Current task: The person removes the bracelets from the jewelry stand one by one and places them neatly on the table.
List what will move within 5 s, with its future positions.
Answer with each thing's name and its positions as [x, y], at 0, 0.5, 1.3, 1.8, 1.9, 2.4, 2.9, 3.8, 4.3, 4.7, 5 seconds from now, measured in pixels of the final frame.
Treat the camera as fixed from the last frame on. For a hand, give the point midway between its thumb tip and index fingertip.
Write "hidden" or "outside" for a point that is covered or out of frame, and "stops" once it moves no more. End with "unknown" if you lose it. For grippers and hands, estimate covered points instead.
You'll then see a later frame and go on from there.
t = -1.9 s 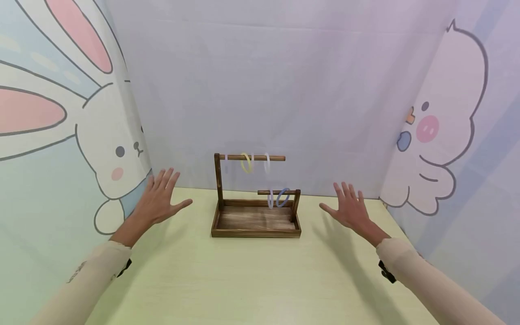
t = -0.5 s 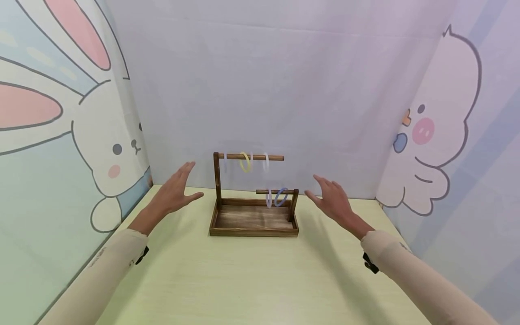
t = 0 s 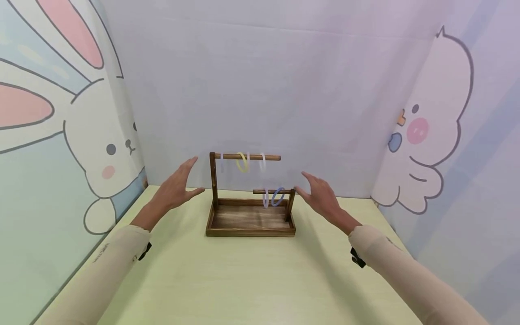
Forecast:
left hand: [197, 175] [201, 171] [208, 166] [210, 165] stops
right hand: [300, 181] [287, 178] [274, 176] [267, 173] [266, 172] [264, 169] [262, 167] [265, 165] [267, 164] [271, 164] [275, 164]

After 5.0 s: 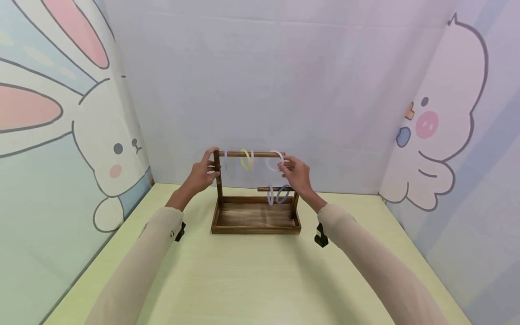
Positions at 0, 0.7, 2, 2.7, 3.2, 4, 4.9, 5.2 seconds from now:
white bangle bracelet: [275, 161] [282, 160] [294, 167] [269, 173] [251, 188] [236, 216] [224, 239] [223, 241]
right hand: [280, 162] [289, 161] [302, 167] [277, 172] [259, 185] [242, 213] [230, 236] [228, 240]

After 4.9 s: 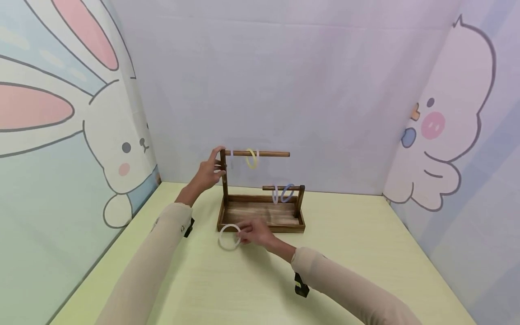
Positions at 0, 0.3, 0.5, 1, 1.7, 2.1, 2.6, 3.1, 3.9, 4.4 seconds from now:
right hand: [235, 234] [234, 238] [233, 238] [233, 240] [234, 242] [235, 242] [235, 243] [238, 235] [246, 209] [251, 195]

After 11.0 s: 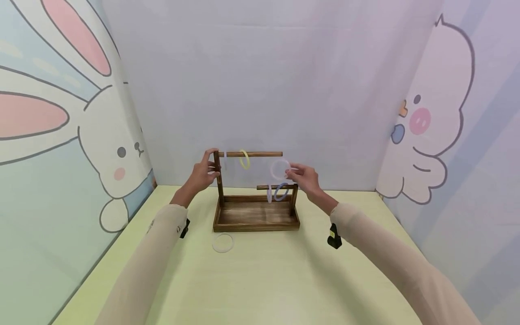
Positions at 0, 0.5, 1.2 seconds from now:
pale pink bangle bracelet: [280, 170] [273, 174] [263, 182]
right hand: [288, 169] [281, 173] [271, 180]

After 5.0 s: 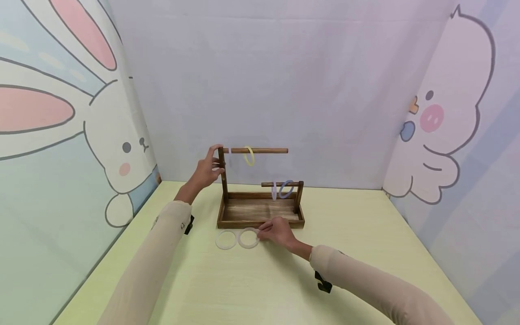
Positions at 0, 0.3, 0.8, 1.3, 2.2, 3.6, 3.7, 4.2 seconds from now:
right hand: [258, 236] [258, 236] [260, 235] [259, 225] [262, 196] [256, 175] [255, 173] [253, 167]

